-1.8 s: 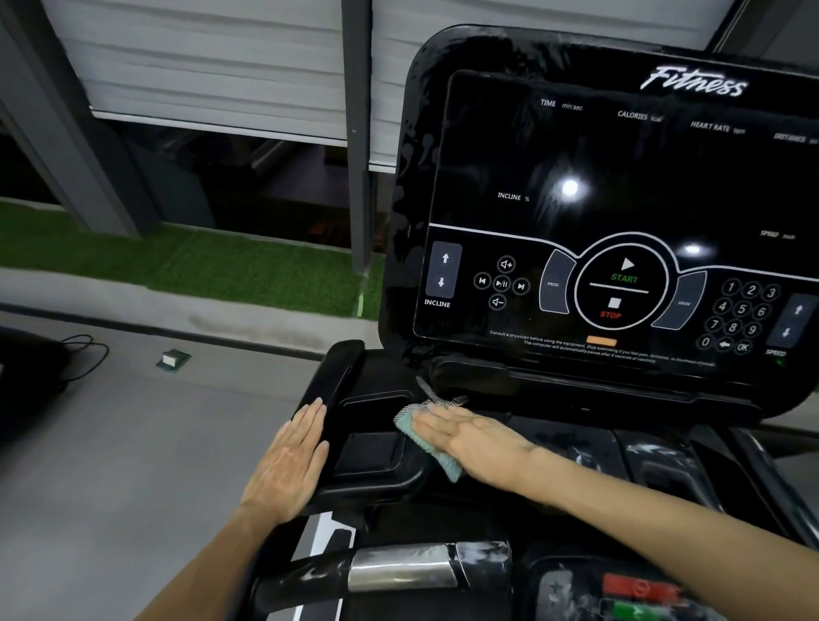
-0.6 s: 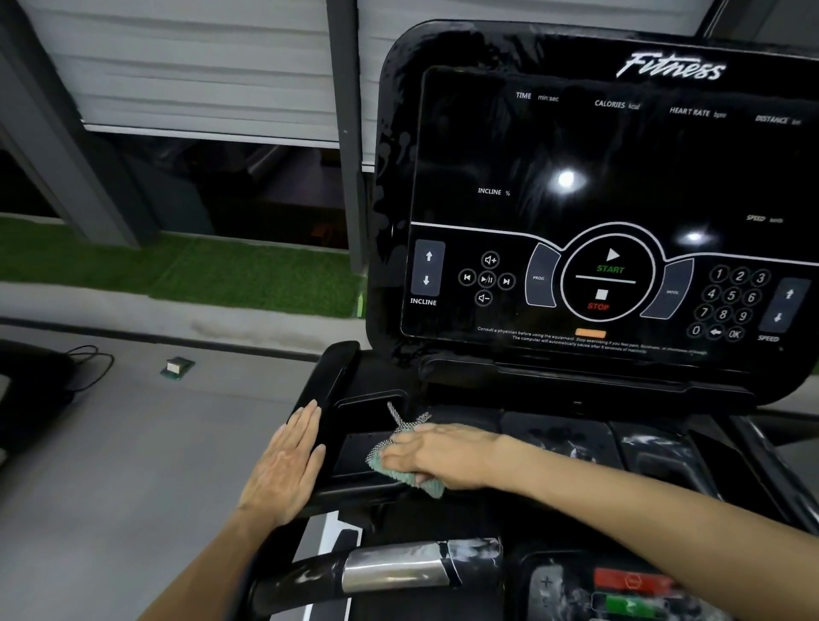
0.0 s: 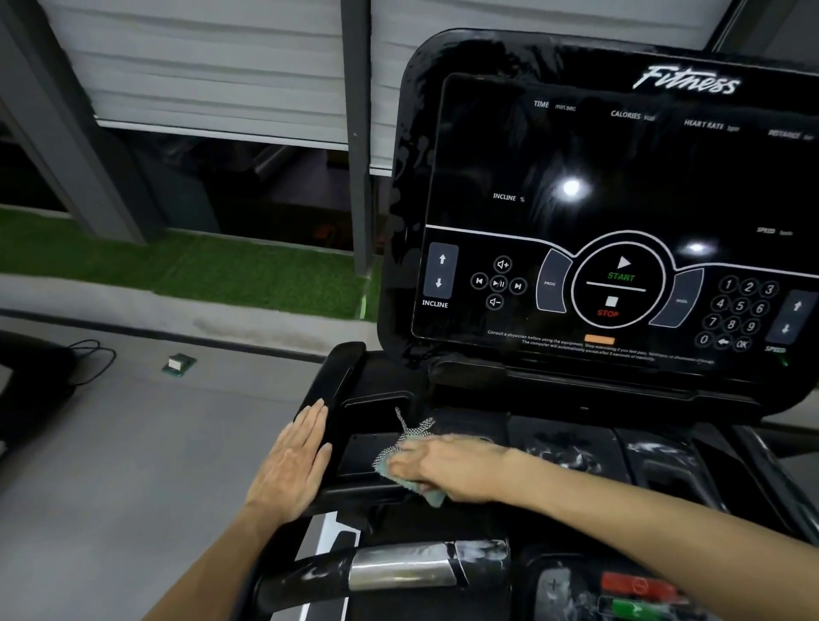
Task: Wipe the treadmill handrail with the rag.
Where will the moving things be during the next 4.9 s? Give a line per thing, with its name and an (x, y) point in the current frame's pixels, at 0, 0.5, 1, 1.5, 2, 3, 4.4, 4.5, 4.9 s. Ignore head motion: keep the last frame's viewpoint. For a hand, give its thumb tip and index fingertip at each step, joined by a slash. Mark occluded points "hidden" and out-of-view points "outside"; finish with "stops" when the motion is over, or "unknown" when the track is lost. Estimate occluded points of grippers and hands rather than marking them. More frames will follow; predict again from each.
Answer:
green knitted rag: (407, 464) (518, 454) (552, 445) (532, 349) (527, 320) (498, 342) (387, 461) (388, 467) (444, 425)
left hand: (327, 444)/(323, 405) (327, 445)/(320, 404) (399, 414)/(407, 402) (518, 314)/(505, 301) (481, 268)/(482, 246) (472, 270)/(474, 258) (348, 437)/(344, 412) (349, 434)/(346, 410) (398, 420)/(388, 392)
right hand: (424, 460)/(392, 459) (533, 444)/(512, 435) (559, 431)/(536, 408) (556, 322)/(519, 304) (531, 350)/(519, 304) (530, 332)/(529, 260) (401, 480)/(382, 453) (400, 487)/(371, 447) (468, 438)/(434, 409)

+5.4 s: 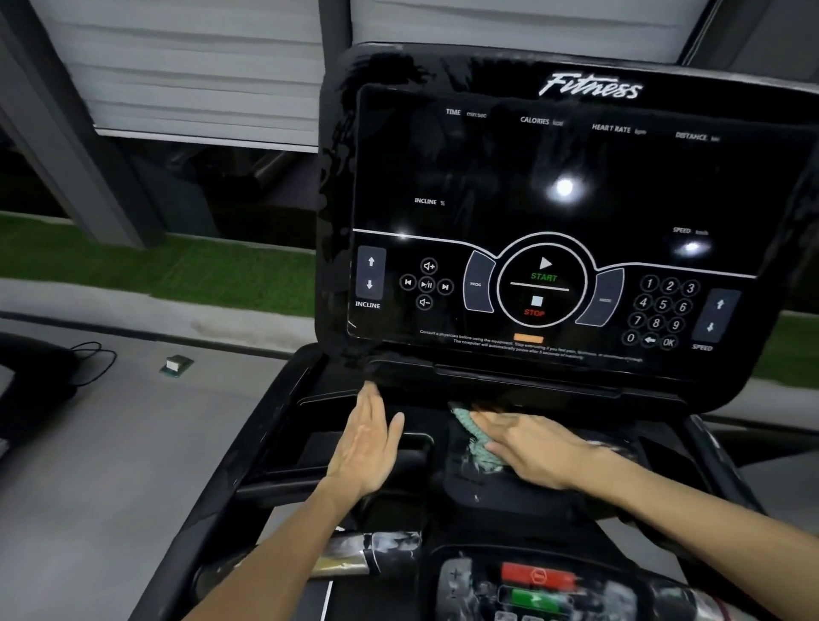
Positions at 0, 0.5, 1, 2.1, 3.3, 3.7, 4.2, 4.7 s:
green knitted rag: (479, 440) (478, 457) (487, 472) (468, 475) (486, 485) (514, 465) (514, 447) (532, 458)
left hand: (398, 411)/(369, 378) (409, 436)/(398, 388) (454, 441)/(477, 426) (459, 376)/(489, 343) stops
right hand: (485, 436)/(469, 402) (487, 461)/(456, 429) (478, 463)/(450, 432) (480, 494)/(454, 470) (512, 493)/(476, 490) (529, 467)/(494, 456) (526, 451)/(496, 430) (535, 458)/(513, 431)

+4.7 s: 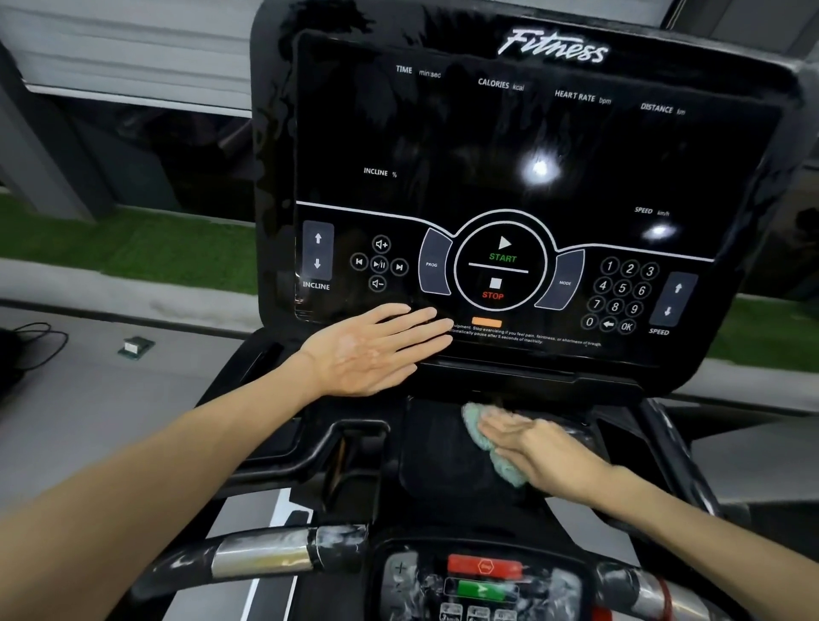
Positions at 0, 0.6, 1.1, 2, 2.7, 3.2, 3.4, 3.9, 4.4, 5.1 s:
green knitted rag: (490, 443) (498, 465) (480, 457) (565, 440) (565, 443) (536, 440) (554, 448) (522, 436) (502, 433) (508, 484)
left hand: (414, 360)/(444, 324) (414, 360)/(443, 325) (414, 361)/(443, 326) (505, 392)/(540, 363) stops
right hand: (493, 444)/(473, 416) (504, 470)/(487, 450) (492, 459)/(459, 443) (597, 456)/(554, 415) (585, 462)/(548, 414) (569, 462)/(521, 418) (592, 468)/(543, 422) (541, 445)/(505, 411) (527, 439)/(489, 411) (528, 478)/(498, 488)

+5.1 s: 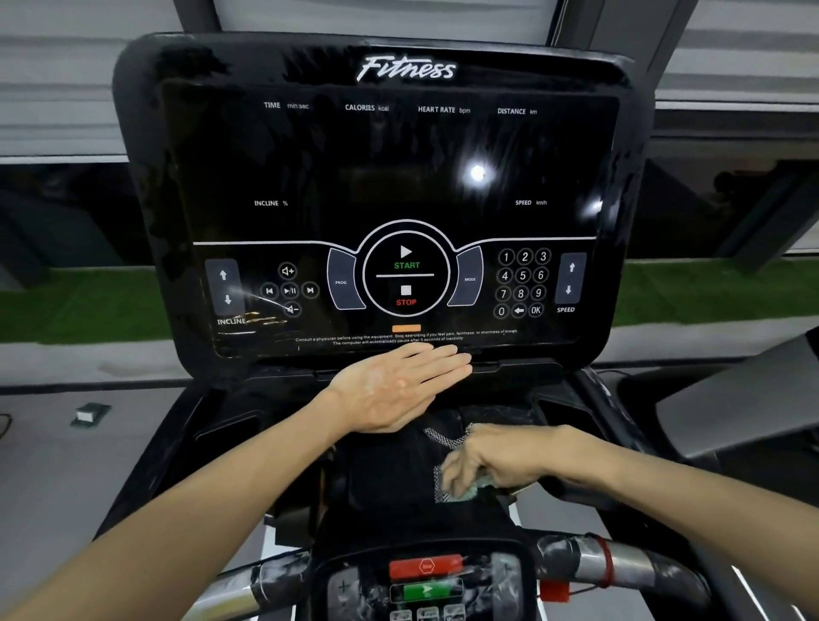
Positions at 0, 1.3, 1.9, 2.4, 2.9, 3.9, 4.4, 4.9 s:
green knitted rag: (458, 480) (485, 342) (457, 364) (463, 376) (473, 405) (480, 383) (488, 409) (460, 405)
left hand: (432, 392)/(463, 358) (466, 318)/(456, 313) (412, 318)/(438, 315) (415, 323)/(442, 330) (447, 430)/(455, 379) (474, 390)/(469, 354) (454, 325)/(456, 337) (470, 374)/(463, 311)
right hand: (476, 470)/(449, 486) (513, 308)/(466, 305) (474, 381)/(464, 337) (482, 354)/(458, 358) (483, 344)/(457, 361) (494, 296)/(488, 323) (472, 332)/(471, 310) (485, 366)/(500, 387)

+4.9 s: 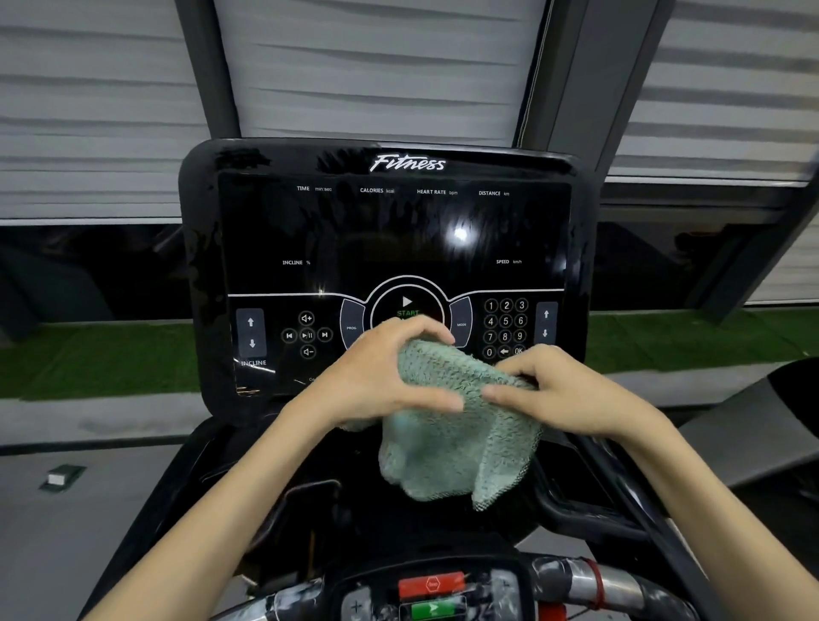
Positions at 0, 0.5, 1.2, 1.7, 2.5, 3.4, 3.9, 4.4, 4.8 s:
green knitted rag: (458, 425) (470, 393) (459, 404) (487, 411) (545, 437) (446, 470) (474, 469) (523, 458) (592, 510)
left hand: (466, 396)/(458, 347) (441, 374)/(452, 355) (454, 366)/(463, 351) (465, 407)/(469, 392) (453, 427)/(473, 417) (422, 440)/(451, 404) (435, 456)/(464, 421) (497, 481)/(502, 444) (533, 484)/(534, 445)
right hand: (478, 392)/(491, 410) (483, 398)/(472, 350) (451, 414)/(441, 375) (479, 386)/(461, 381) (544, 439)/(538, 413) (451, 474)/(432, 454) (489, 478)/(473, 478) (520, 469)/(512, 447) (599, 519)/(578, 492)

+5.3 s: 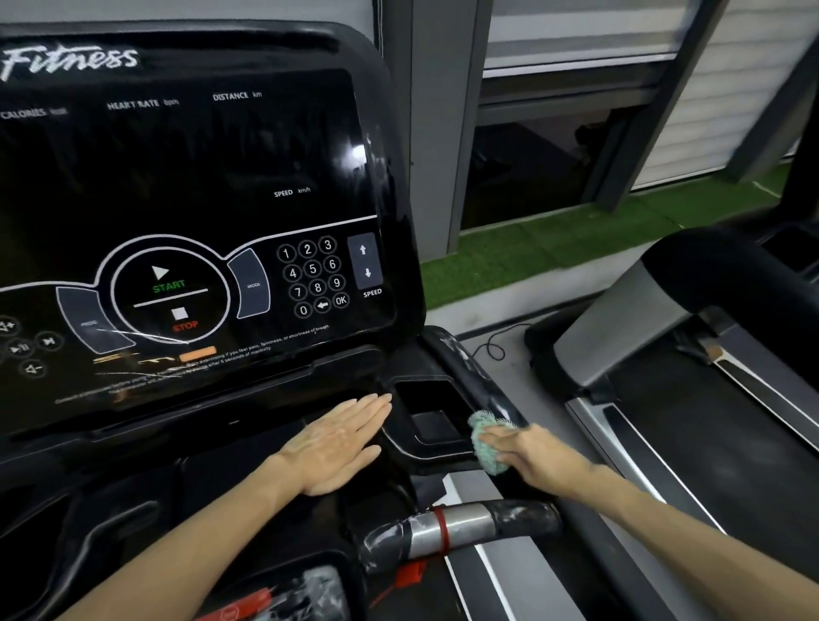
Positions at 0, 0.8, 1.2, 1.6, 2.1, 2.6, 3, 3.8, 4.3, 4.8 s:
green knitted rag: (490, 440) (419, 446) (453, 444) (389, 397) (429, 436) (442, 321) (431, 337) (444, 347) (434, 339) (442, 351)
left hand: (380, 444)/(392, 396) (377, 444)/(393, 393) (392, 432)/(397, 388) (379, 428)/(381, 384) (407, 422)/(413, 390) (407, 434)/(413, 399) (407, 431)/(411, 397) (408, 423)/(415, 387) (413, 422)/(420, 383) (406, 427)/(410, 396)
right hand: (497, 451)/(478, 433) (417, 458)/(403, 433) (453, 448)/(434, 427) (390, 391)/(379, 366) (432, 432)/(411, 427) (445, 316)/(446, 325) (433, 336)/(432, 334) (445, 354)/(438, 344) (438, 337)/(439, 336) (447, 349)/(447, 339)

